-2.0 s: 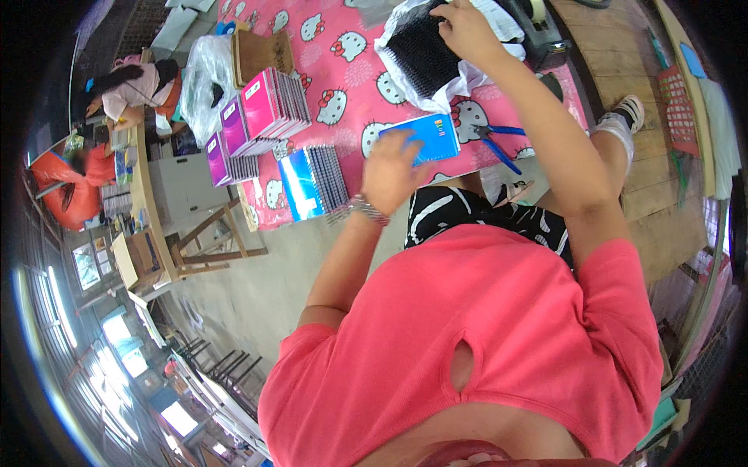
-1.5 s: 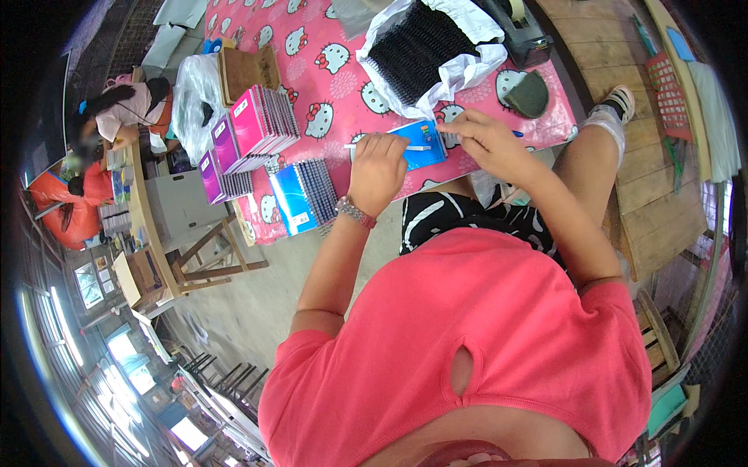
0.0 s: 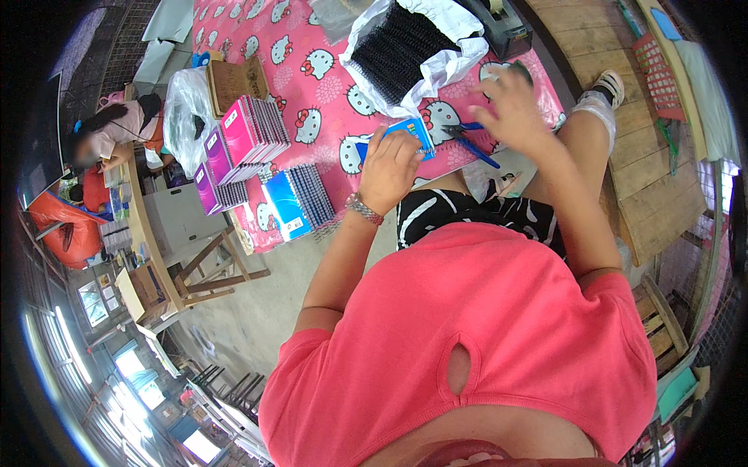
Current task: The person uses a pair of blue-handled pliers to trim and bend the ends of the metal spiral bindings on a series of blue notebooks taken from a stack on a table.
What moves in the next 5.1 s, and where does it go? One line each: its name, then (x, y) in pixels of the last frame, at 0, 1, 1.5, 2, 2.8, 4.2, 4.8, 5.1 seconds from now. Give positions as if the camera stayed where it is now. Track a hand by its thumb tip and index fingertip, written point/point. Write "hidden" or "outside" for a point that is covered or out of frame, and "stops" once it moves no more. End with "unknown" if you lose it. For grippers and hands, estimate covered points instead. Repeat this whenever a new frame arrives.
blue-handled pliers: (465, 137) (465, 137) (465, 137) (465, 137) (465, 137) (429, 159) (464, 135) (464, 135)
dark green rounded pad: (520, 75) (438, 136) (436, 135) (424, 131) (512, 97) (520, 89) stops
blue notebook: (400, 144) (395, 154) (395, 153) (395, 152) (390, 135) (367, 145) (283, 204) (283, 205)
black spiral coil: hidden (449, 165) (444, 165) (404, 155) (391, 130) (356, 140) hidden hidden
left hand: (418, 158)/(417, 145) (418, 169)/(406, 152) (419, 168)/(406, 150) (397, 161)/(380, 145) (375, 151)/(368, 143) (344, 173)/(340, 165) (285, 231)/(274, 226) (283, 230)/(272, 225)
right hand: (477, 112)/(480, 88) (444, 161)/(433, 146) (440, 156)/(432, 132) (430, 149)/(420, 129) (508, 105)/(511, 79) (424, 174)/(423, 151) (394, 57)/(397, 47) (390, 55)/(393, 55)

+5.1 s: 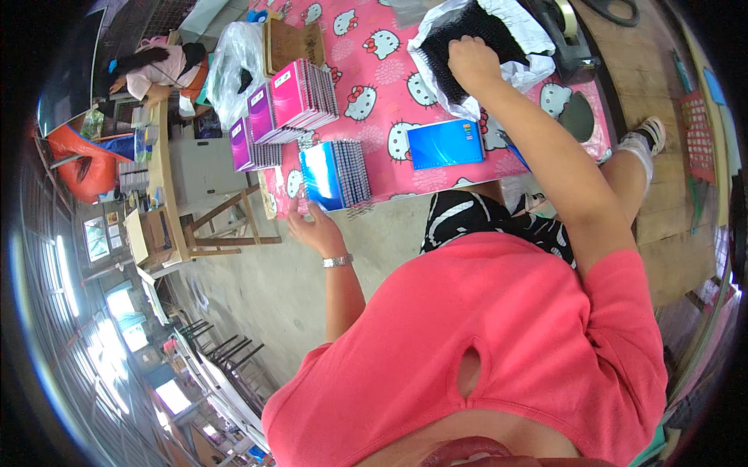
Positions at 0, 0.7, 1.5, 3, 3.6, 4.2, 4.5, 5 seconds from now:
dark green rounded pad: (576, 117) (576, 117) (576, 117) (506, 148) (506, 149) (488, 135) (487, 136) (526, 125)
blue notebook: (445, 145) (451, 141) (464, 137) (453, 151) (447, 149) (449, 152) (456, 154) (458, 148)
black spiral coil: hidden hidden hidden (504, 171) (507, 169) (458, 155) (458, 154) (457, 148)
left hand: (313, 201)/(302, 195) (447, 167)/(453, 154) (467, 152)/(465, 142) (467, 168)/(459, 151) (466, 166)/(455, 150) (441, 158)/(430, 141) (447, 160)/(437, 143) (448, 154)/(437, 139)
right hand: (455, 52)/(458, 52) (503, 138)/(490, 124) (502, 149)/(493, 139) (501, 169)/(483, 146) (501, 164)/(483, 149) (480, 148)/(470, 132) (487, 153)/(473, 135) (518, 144)/(513, 123)

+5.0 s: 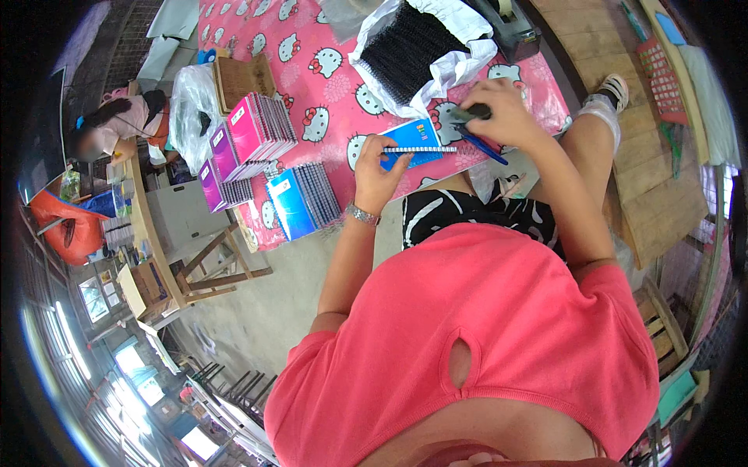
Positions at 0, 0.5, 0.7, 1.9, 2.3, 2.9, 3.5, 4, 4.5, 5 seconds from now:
blue-handled pliers: (479, 141) (474, 135) (460, 145) (465, 140) (496, 124) stops
dark green rounded pad: (470, 113) (505, 91) stops
blue notebook: (411, 151) (396, 139) (391, 142) (314, 169) (289, 193) (292, 200) stops
blue notebook: (413, 137) (413, 137) (413, 137) (413, 137) (413, 137) (413, 137) (413, 137) (402, 148) stops
black spiral coil: (415, 149) (392, 130) (385, 135) hidden hidden hidden hidden hidden hidden hidden
left hand: (408, 157)/(394, 144) (368, 158)/(362, 152) (370, 156)/(360, 148) (290, 187)/(288, 176) (288, 178)/(273, 160) (301, 202)/(283, 182) (297, 194)/(279, 178) (417, 174)/(421, 161) (412, 156)/(408, 144) (434, 156)/(431, 142)
right hand: (475, 132)/(466, 113) (479, 151)/(474, 124) (466, 154)/(462, 126) (472, 150)/(466, 127) (403, 82)/(399, 71) (384, 69)/(384, 64) (378, 29)/(380, 39) (453, 132)/(443, 117) (443, 146)/(432, 138) (450, 151)/(441, 126)

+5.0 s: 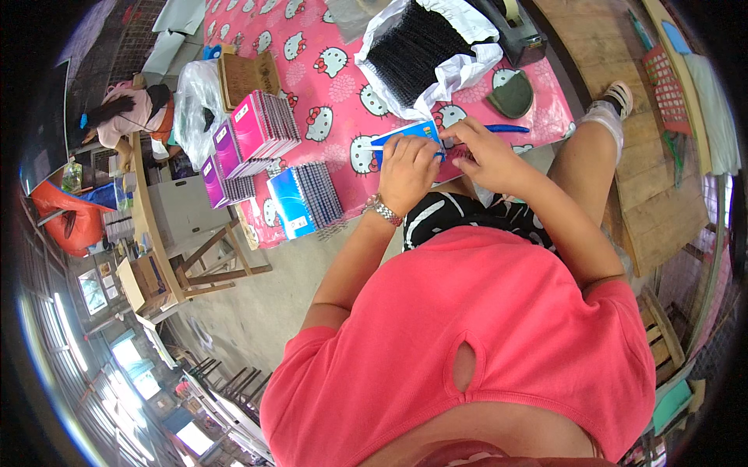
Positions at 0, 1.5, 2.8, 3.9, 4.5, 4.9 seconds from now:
blue-handled pliers: (496, 130) (496, 130) (496, 130) (393, 173) (463, 143) (474, 138)
dark green rounded pad: (511, 96) (448, 139) (449, 124) (513, 96) stops
blue notebook: (404, 148) (406, 154) (418, 153) (402, 139) (322, 153) (287, 202)
black spiral coil: hidden (466, 164) (424, 152) (398, 134) (298, 152) (308, 195)
left hand: (436, 159)/(433, 145) (425, 166)/(414, 151) (413, 157)/(403, 143) (379, 162)/(374, 151) (305, 188)/(299, 183) (281, 229)/(272, 224)
right hand: (451, 155)/(443, 130) (452, 157)/(437, 140) (453, 138)/(448, 118) (407, 187)/(394, 159) (460, 155)/(452, 132) (409, 73)/(406, 60)

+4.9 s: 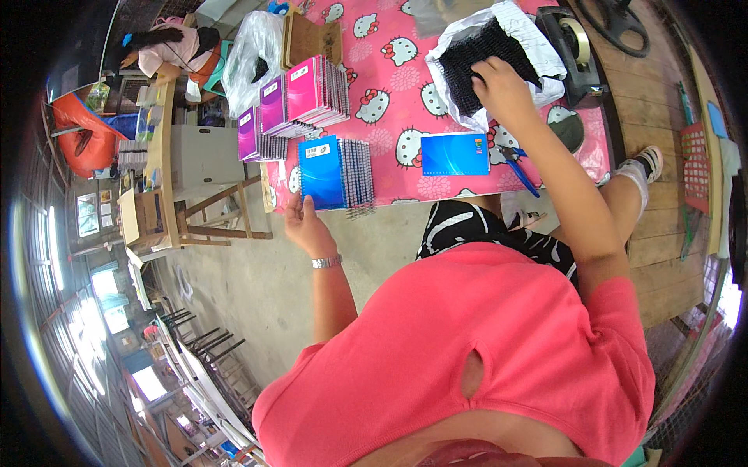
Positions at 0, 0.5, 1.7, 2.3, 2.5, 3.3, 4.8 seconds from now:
blue notebook: (455, 154) (455, 154) (466, 146) (459, 161) (462, 157) (464, 158) (442, 164)
left hand: (307, 197)/(299, 190) (377, 174)/(370, 161) (464, 159)/(460, 145) (440, 170)/(438, 138) (442, 166)/(439, 138) (464, 169)/(464, 150) (484, 179)/(483, 167)
right hand: (476, 83)/(476, 70) (459, 81)/(460, 77) (467, 186)/(480, 147) (465, 187)/(483, 144) (471, 181)/(493, 138) (475, 193)/(489, 149) (544, 142)/(554, 128)

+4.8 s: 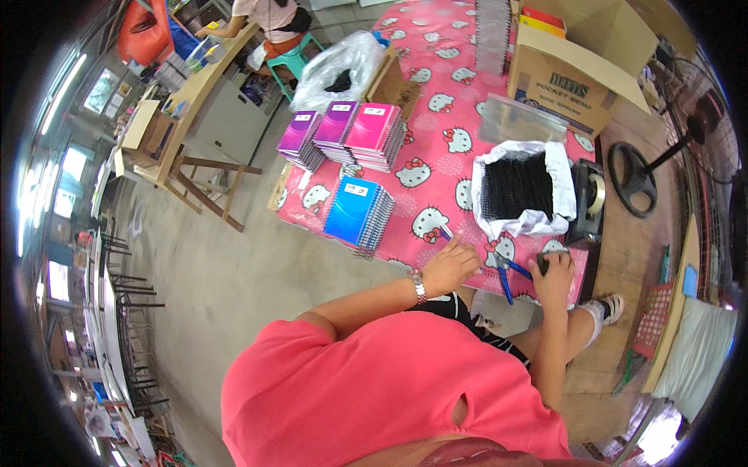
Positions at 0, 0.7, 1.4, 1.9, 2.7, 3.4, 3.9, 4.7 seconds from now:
dark green rounded pad: (546, 262) (497, 272) (491, 281) (494, 278) (489, 267) (481, 256) (475, 255) (544, 268)
blue notebook: (459, 248) (465, 258) (467, 255) (469, 254) (474, 262) (470, 259) (468, 259) (461, 240)
black spiral coil: hidden hidden hidden hidden hidden (474, 265) (469, 261) (465, 235)
left hand: (473, 274)/(476, 264) (470, 278)/(474, 264) (472, 280)/(476, 261) (473, 280)/(476, 260) (465, 265)/(471, 252) (461, 260)/(465, 245) (459, 258)/(460, 241) (441, 245)/(438, 237)
right hand: (533, 262)/(545, 254) (499, 284)/(496, 256) (497, 297)/(487, 269) (498, 295)/(487, 266) (493, 283)/(483, 255) (483, 274)/(476, 247) (480, 271)/(472, 244) (534, 270)/(554, 253)

